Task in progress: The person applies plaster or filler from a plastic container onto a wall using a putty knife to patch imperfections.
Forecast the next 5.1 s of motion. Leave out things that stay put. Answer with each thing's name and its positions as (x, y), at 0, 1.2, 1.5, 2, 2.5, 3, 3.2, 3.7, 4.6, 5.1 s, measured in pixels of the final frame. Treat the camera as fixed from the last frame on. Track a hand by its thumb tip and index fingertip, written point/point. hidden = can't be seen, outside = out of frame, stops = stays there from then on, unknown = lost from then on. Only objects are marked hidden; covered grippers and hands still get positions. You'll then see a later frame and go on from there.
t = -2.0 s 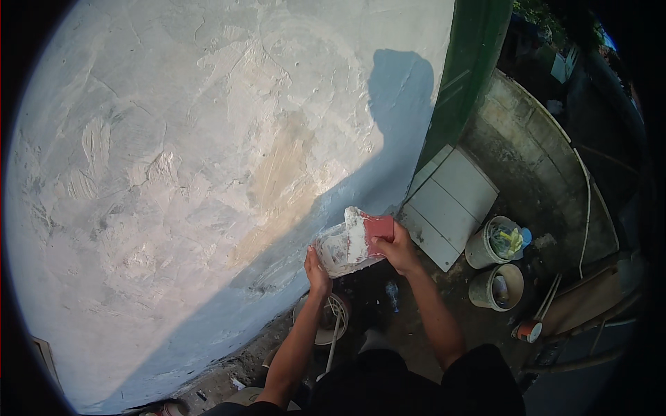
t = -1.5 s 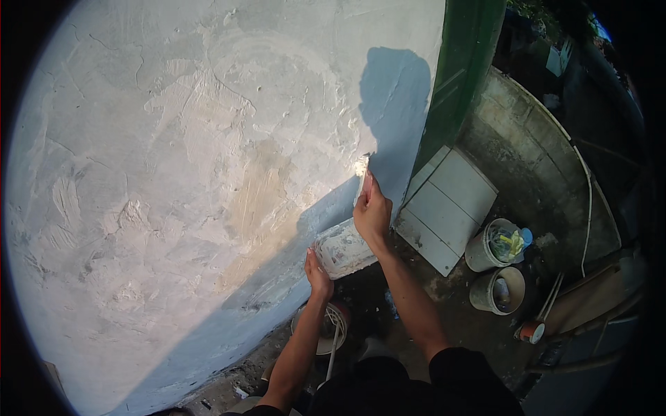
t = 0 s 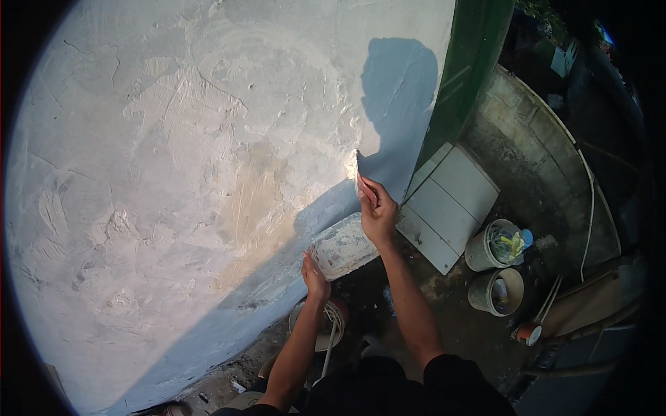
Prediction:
plaster-coated plastic container: (344, 248) (336, 267) (338, 269) (338, 268) (326, 290) (317, 312) (318, 319) (312, 325) stops
red putty knife: (360, 180) (372, 173) (371, 179) (348, 200) (326, 218) (360, 212) (348, 211) (317, 234) (347, 213) (318, 233)
left hand: (303, 253)/(317, 245) (293, 273)/(306, 264) (295, 273)/(309, 264) (296, 271)/(309, 263) (290, 292)/(303, 282) (278, 320)/(290, 310) (277, 325)/(288, 317) (270, 328)/(284, 322) stops
right hand: (363, 191)/(362, 179) (375, 184)/(374, 171) (369, 189)/(369, 176) (346, 210)/(345, 196) (327, 229)/(327, 215) (359, 219)/(362, 208) (345, 219)/(348, 206) (317, 243)/(317, 228) (347, 218)/(346, 207) (317, 243)/(317, 231)

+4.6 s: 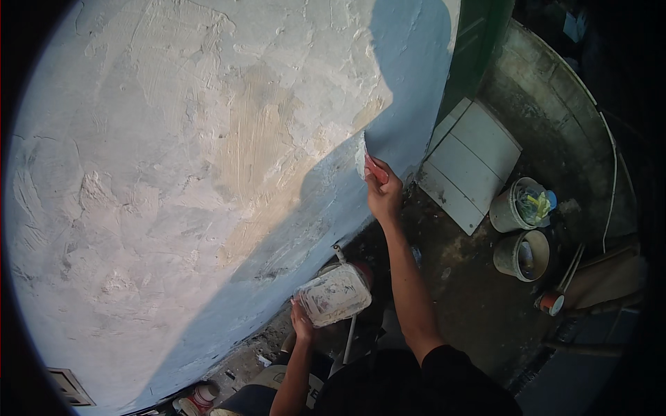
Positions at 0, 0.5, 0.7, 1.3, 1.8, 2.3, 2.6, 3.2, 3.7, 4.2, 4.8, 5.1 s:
plaster-coated plastic container: (334, 295) (336, 297) (334, 300) (334, 305) (336, 309) (332, 315) (330, 313) (330, 315) (331, 318) (336, 341) (339, 352) (341, 346)
red putty knife: (369, 163) (339, 186) (332, 192) (356, 170) (338, 201) (340, 177) (313, 202) (368, 163) (320, 203) (364, 213) (314, 231) (322, 242)
left hand: (291, 301)/(305, 291) (292, 302)/(306, 294) (291, 305)/(305, 296) (292, 310)/(306, 301) (293, 313)/(307, 304) (292, 320)/(307, 311) (292, 317)/(306, 309) (289, 320)/(305, 311) (291, 322)/(305, 314) (299, 342)/(312, 337) (303, 346)/(316, 341) (304, 341)/(317, 336)
right hand: (370, 169)/(368, 157) (339, 198)/(337, 185) (336, 204)/(335, 191) (357, 177)/(355, 165) (341, 208)/(340, 194) (339, 187)/(341, 167) (317, 215)/(319, 192) (369, 169)/(368, 158) (327, 211)/(322, 198) (363, 219)/(363, 210) (313, 241)/(316, 222) (326, 250)/(326, 236)

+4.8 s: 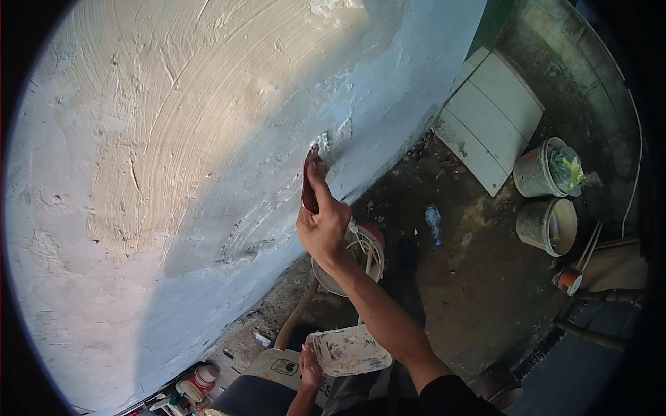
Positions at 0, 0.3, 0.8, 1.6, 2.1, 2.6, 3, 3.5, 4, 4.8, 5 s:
plaster-coated plastic container: (350, 350) (353, 342) (354, 344) (356, 340) (355, 339) (357, 342) (347, 348) (353, 344) (350, 343) (353, 340) (359, 333)
red putty knife: (310, 179) (326, 198) (349, 161) (371, 120) (316, 182) (341, 144) (254, 241) (362, 94) (326, 175) (263, 208) (400, 114)
left hand: (302, 345)/(319, 336) (302, 339)/(320, 329) (305, 343)/(321, 333) (307, 340)/(324, 331) (307, 338)/(326, 332) (309, 342)/(323, 332) (308, 342)/(325, 336) (304, 345)/(322, 337) (301, 343)/(319, 337) (310, 335)/(328, 328) (308, 333)/(326, 325)
right hand: (309, 197)/(315, 163) (332, 211)/(332, 186) (347, 168)/(345, 152) (366, 138)/(368, 115) (325, 206)/(322, 171) (339, 160)/(338, 135) (269, 263)/(260, 228) (358, 113)/(361, 84) (339, 190)/(335, 157) (287, 241)/(273, 197) (395, 137)/(394, 106)

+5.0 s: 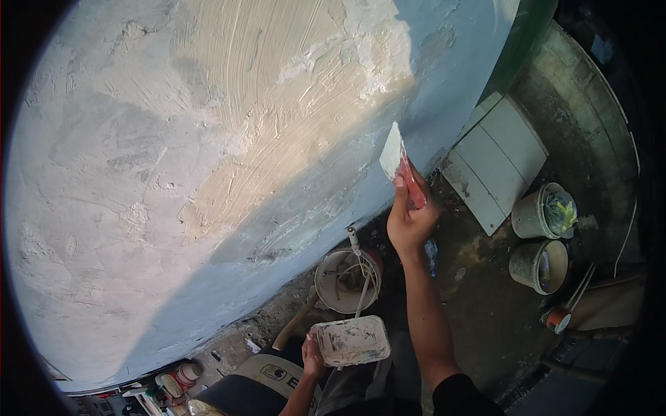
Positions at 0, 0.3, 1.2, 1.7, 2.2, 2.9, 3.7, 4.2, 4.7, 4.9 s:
plaster-coated plastic container: (351, 341) (348, 346) (341, 351) (350, 353) (344, 358) (347, 331) (364, 295) (378, 279) (392, 270) (394, 267)
red putty knife: (403, 167) (339, 176) (391, 162) (280, 256) (315, 223) (275, 297) (396, 284) (405, 302) (412, 286) (405, 282)
left hand: (306, 336)/(322, 331) (304, 342)/(320, 337) (302, 349)/(315, 343) (311, 347)/(324, 344) (308, 352)/(324, 351) (303, 337)/(313, 331) (329, 307)/(330, 290) (345, 297)/(344, 280) (358, 281)/(357, 266) (359, 275)/(359, 261)
right hand: (397, 183)/(399, 161) (343, 201)/(342, 166) (387, 174)/(391, 158) (282, 270)/(283, 246) (311, 234)/(313, 215) (283, 305)/(279, 289) (409, 291)/(402, 281) (408, 294)/(403, 287) (416, 289)/(410, 283) (416, 284)/(408, 277)

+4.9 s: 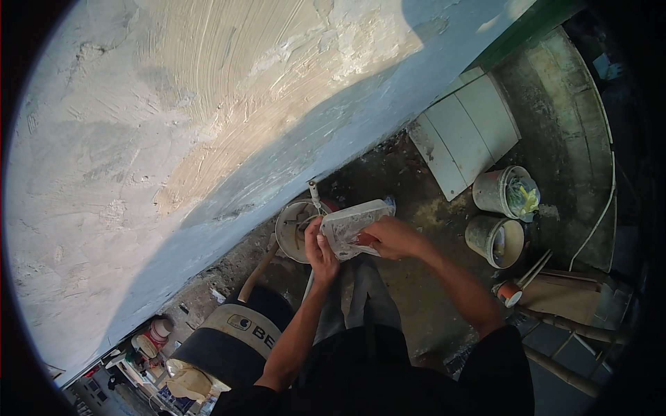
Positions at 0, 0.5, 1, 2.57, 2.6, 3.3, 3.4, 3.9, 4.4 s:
plaster-coated plastic container: (354, 228) (359, 226) (359, 231) (315, 247) (316, 247) (306, 257) (305, 258) (305, 263) (301, 265)
red putty knife: (363, 242) (365, 240) (362, 243) (302, 170) (305, 171) (335, 155) (325, 157) (321, 177) (309, 159)
left hand: (320, 234)/(321, 219) (323, 233)/(324, 218) (324, 234)/(326, 219) (279, 250)/(288, 240) (279, 249)/(290, 240) (266, 262)/(277, 252) (265, 264)/(277, 255) (265, 267)/(276, 258) (262, 269)/(272, 259)
right hand: (374, 246)/(366, 238) (374, 244)/(366, 240) (371, 245)/(362, 243) (305, 183)/(309, 154) (306, 184)/(309, 157) (333, 159)/(336, 140) (323, 165)/(325, 146) (326, 186)/(328, 169) (308, 166)/(315, 144)

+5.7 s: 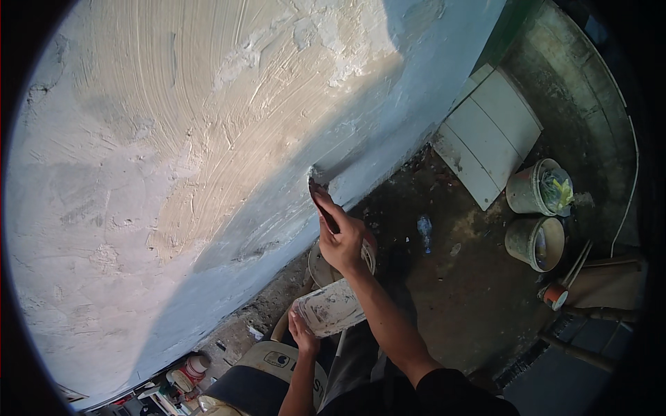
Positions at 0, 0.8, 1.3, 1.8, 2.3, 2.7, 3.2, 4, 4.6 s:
red putty knife: (319, 200) (378, 121) (396, 157) (380, 129) (349, 164) (373, 115) (322, 185) (425, 131) (329, 183)
right hand: (320, 217)/(317, 192) (373, 132)/(379, 108) (397, 165)/(399, 145) (377, 140)/(377, 122) (358, 180)/(359, 155) (368, 135)/(377, 101) (330, 211)/(327, 184) (428, 139)/(433, 127) (335, 201)/(329, 168)

